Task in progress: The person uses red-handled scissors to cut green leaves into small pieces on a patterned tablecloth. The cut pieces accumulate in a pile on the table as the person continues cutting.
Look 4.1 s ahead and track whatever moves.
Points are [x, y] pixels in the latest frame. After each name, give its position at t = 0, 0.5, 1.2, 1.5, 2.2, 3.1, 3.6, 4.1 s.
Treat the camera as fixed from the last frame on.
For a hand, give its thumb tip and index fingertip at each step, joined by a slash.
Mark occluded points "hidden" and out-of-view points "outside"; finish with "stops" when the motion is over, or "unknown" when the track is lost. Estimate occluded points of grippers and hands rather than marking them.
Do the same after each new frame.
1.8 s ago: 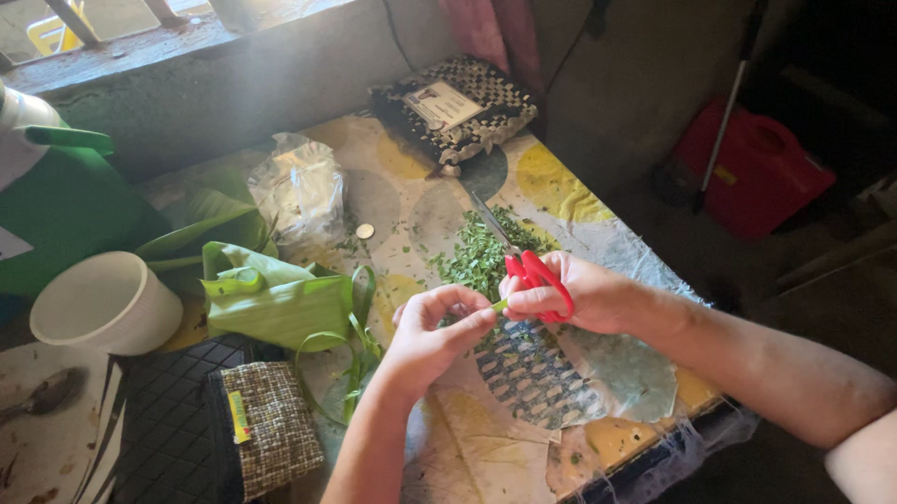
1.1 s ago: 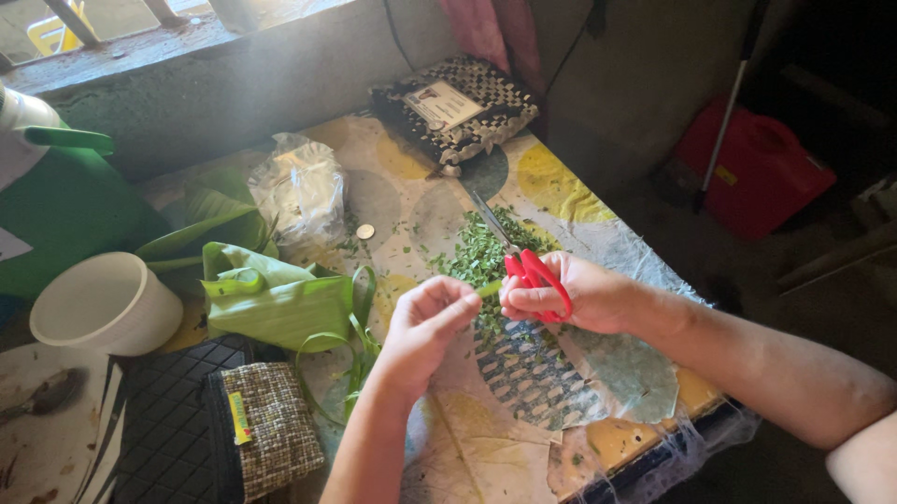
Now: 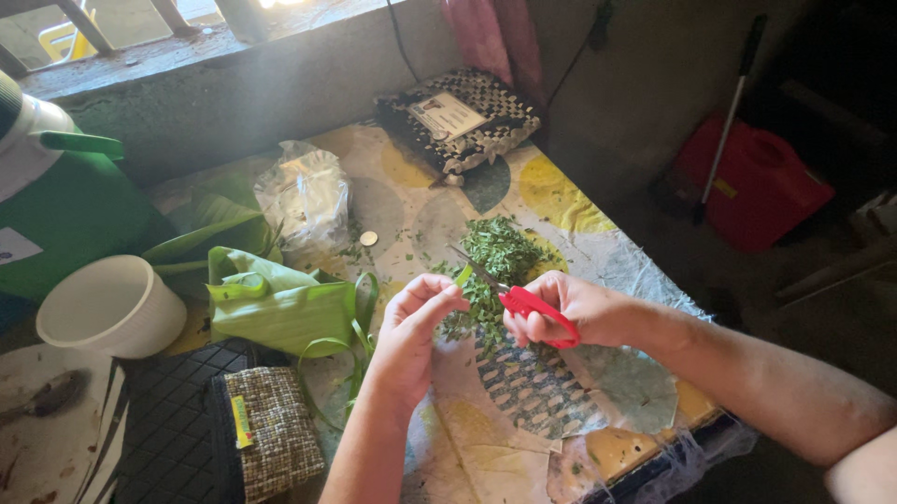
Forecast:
red-handled scissors: [516, 297] [521, 301] [518, 303] [522, 296] [519, 303] [524, 301] [521, 275] [522, 272]
green leaf strip: [462, 277] [467, 283] [468, 284] [463, 289] [464, 283] [467, 295] [505, 314] [507, 311]
left hand: [453, 292]/[452, 291] [457, 297]/[457, 297] [463, 297]/[462, 296] [450, 289]/[452, 289] [450, 287]/[453, 289] [461, 297]/[458, 300] [497, 320]/[487, 321] [500, 320]/[491, 320]
right hand: [523, 334]/[531, 346] [559, 339]/[550, 349] [523, 330]/[533, 352] [545, 314]/[542, 342] [528, 343]/[536, 348] [527, 324]/[542, 350] [514, 320]/[513, 317] [519, 314]/[513, 310]

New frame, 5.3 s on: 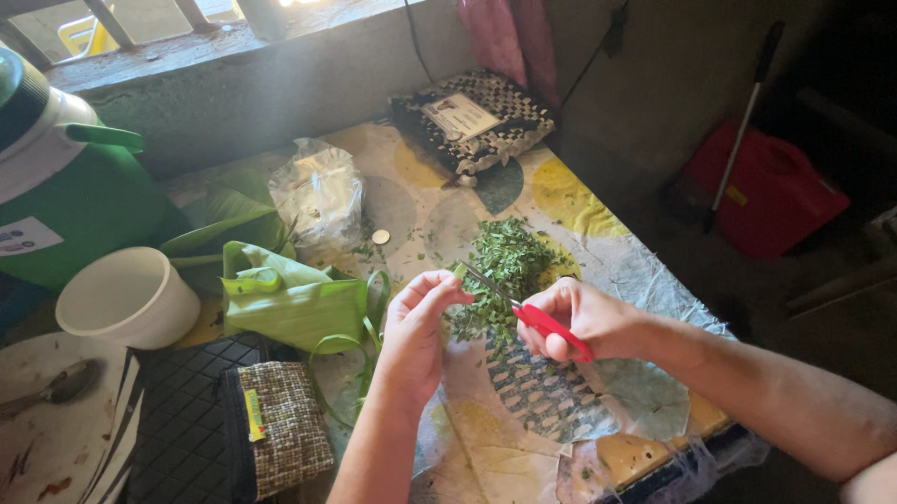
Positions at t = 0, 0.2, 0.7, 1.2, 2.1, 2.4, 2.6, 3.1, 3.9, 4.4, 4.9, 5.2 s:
red-handled scissors: [526, 312] [527, 311] [525, 307] [520, 317] [524, 310] [530, 298] [531, 299] [531, 303] [537, 276] [545, 286] [549, 258] [569, 268]
green leaf strip: [460, 273] [461, 272] [467, 284] [477, 290] [483, 294] hidden hidden hidden hidden hidden hidden hidden
green leaf strip: [377, 297] [377, 297] [377, 297] [377, 297] [377, 297] [377, 297] [377, 297] [391, 299] [570, 343] [535, 312] [486, 300] [526, 324]
left hand: [453, 283]/[454, 283] [453, 284]/[454, 283] [463, 286]/[465, 287] [472, 292]/[472, 291] [482, 296]/[483, 299] [516, 329]/[502, 333] [449, 295]/[458, 300] [377, 297]/[374, 292] [541, 337]/[550, 314] [503, 309]/[503, 306] [425, 317]/[430, 302] [518, 321]/[498, 298]
right hand: [562, 356]/[548, 351] [568, 351]/[548, 357] [533, 343]/[544, 352] [522, 352]/[541, 353] [531, 351]/[548, 353] [535, 325]/[557, 349] [543, 320]/[553, 348] [541, 326]/[551, 353] [551, 306]/[528, 296] [579, 342]/[554, 342] [541, 301]/[547, 309] [555, 328]/[561, 343]

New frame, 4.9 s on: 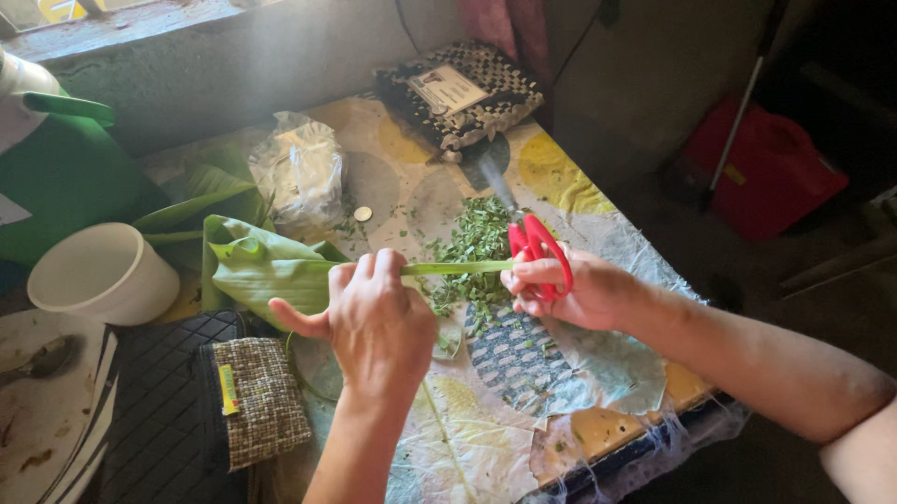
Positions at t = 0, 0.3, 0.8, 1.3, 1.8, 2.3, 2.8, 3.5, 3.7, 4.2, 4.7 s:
red-handled scissors: [526, 230] [542, 238] [533, 246] [529, 235] [526, 237] [524, 237] [526, 247] [523, 295] [535, 268] [531, 278] [525, 278]
green leaf strip: [455, 267] [492, 290] [497, 298] [506, 301] [491, 291] [494, 291] [502, 300] [456, 267] [456, 253] [430, 232] [465, 260]
left hand: [397, 285]/[403, 270] [484, 288]/[467, 265] [497, 297]/[495, 309] [491, 290]/[488, 301] [490, 287]/[484, 296] [491, 292]/[490, 297] [492, 306]/[489, 313] [452, 271]/[454, 271] [444, 267]/[448, 266] [419, 254]/[425, 254] [454, 271]/[459, 277]
right hand: [516, 273]/[522, 280] [526, 297]/[531, 313] [518, 305]/[528, 322] [508, 274]/[503, 286] [498, 290]/[496, 302] [504, 291]/[502, 300] [515, 313]/[516, 317] [546, 347]/[540, 326] [582, 300]/[545, 309] [600, 291]/[547, 328] [582, 288]/[546, 326]

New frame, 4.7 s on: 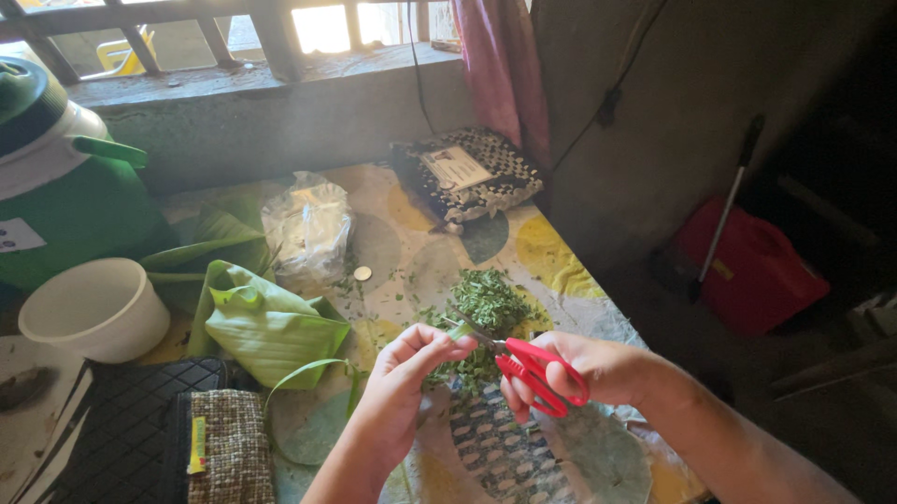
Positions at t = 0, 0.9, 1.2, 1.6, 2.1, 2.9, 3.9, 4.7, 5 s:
red-handled scissors: [514, 356] [518, 352] [519, 354] [522, 338] [521, 362] [516, 359] [507, 346] stops
right hand: [569, 374]/[533, 407] [564, 365]/[538, 405] [562, 370]/[538, 405] [536, 355]/[546, 388] [588, 377]/[532, 424] [584, 382]/[533, 421] [523, 394]/[524, 397] [538, 374]/[516, 401] [528, 384]/[535, 399]

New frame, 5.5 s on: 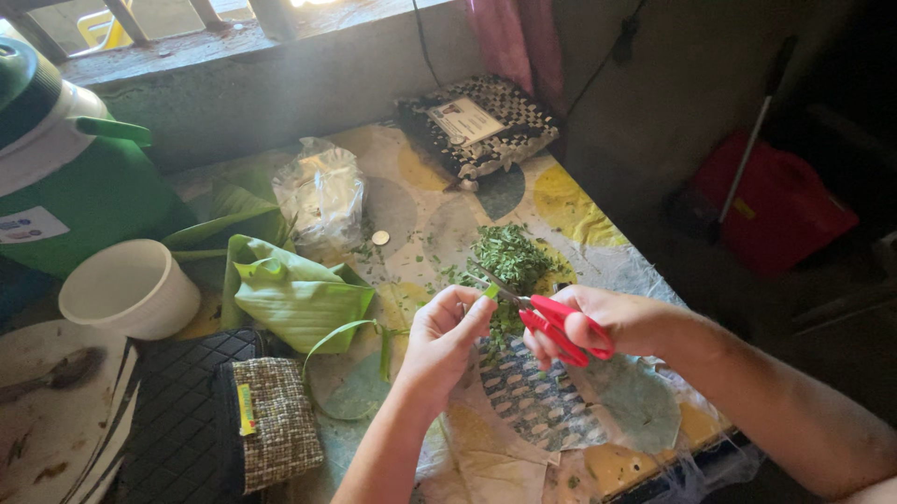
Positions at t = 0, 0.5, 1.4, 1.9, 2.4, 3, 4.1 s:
red-handled scissors: [537, 309] [540, 311] [539, 305] [540, 299] [534, 304] [532, 305] [532, 274]
green leaf strip: [491, 291] [483, 284] [488, 286] [483, 284] [487, 288] [483, 285] [511, 307]
left hand: [490, 303]/[490, 308] [481, 297]/[486, 302] [479, 295]/[487, 303] [476, 292]/[484, 301] [482, 296]/[488, 302] [480, 295]/[486, 298] [508, 317]/[506, 320]
right hand: [593, 329]/[565, 360] [595, 329]/[561, 362] [593, 324]/[556, 357] [574, 320]/[553, 349] [540, 337]/[553, 355] [539, 343]/[553, 348] [533, 312]/[527, 320]

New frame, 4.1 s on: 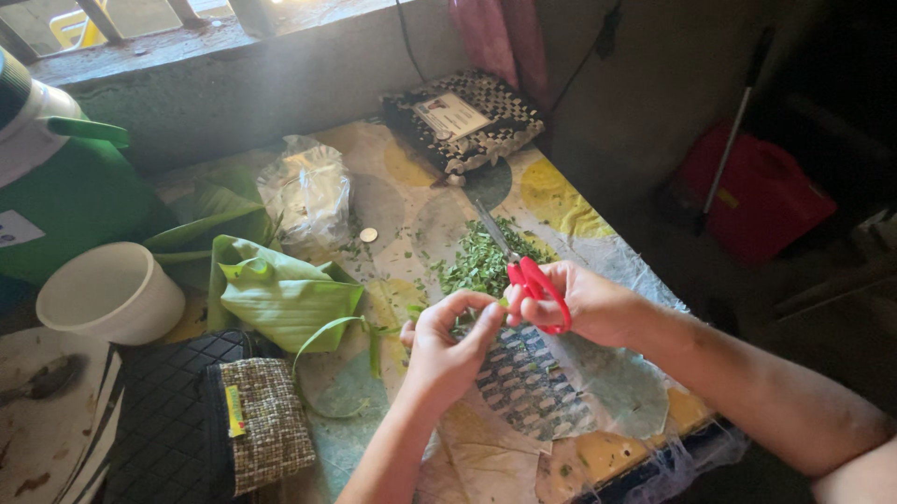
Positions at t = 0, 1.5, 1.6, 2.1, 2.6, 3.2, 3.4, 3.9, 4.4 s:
red-handled scissors: [521, 269] [511, 305] [512, 302] [517, 297] [520, 293] [521, 295] [525, 299] [524, 287] [515, 309]
green leaf strip: [502, 302] [451, 270] [459, 274] [461, 276] [472, 278] [465, 277] stops
left hand: [499, 313]/[497, 316] [447, 281]/[451, 286] [452, 284]/[457, 289] [456, 286]/[459, 289] [466, 289]/[467, 294] [462, 287]/[463, 292] stops
right hand: [524, 307]/[518, 316] [523, 351]/[528, 346] [528, 343]/[527, 342] [515, 333]/[533, 341] [518, 324]/[536, 338] [522, 324]/[539, 341] [568, 320]/[543, 350] [528, 318]/[548, 333] [533, 355]/[533, 357]

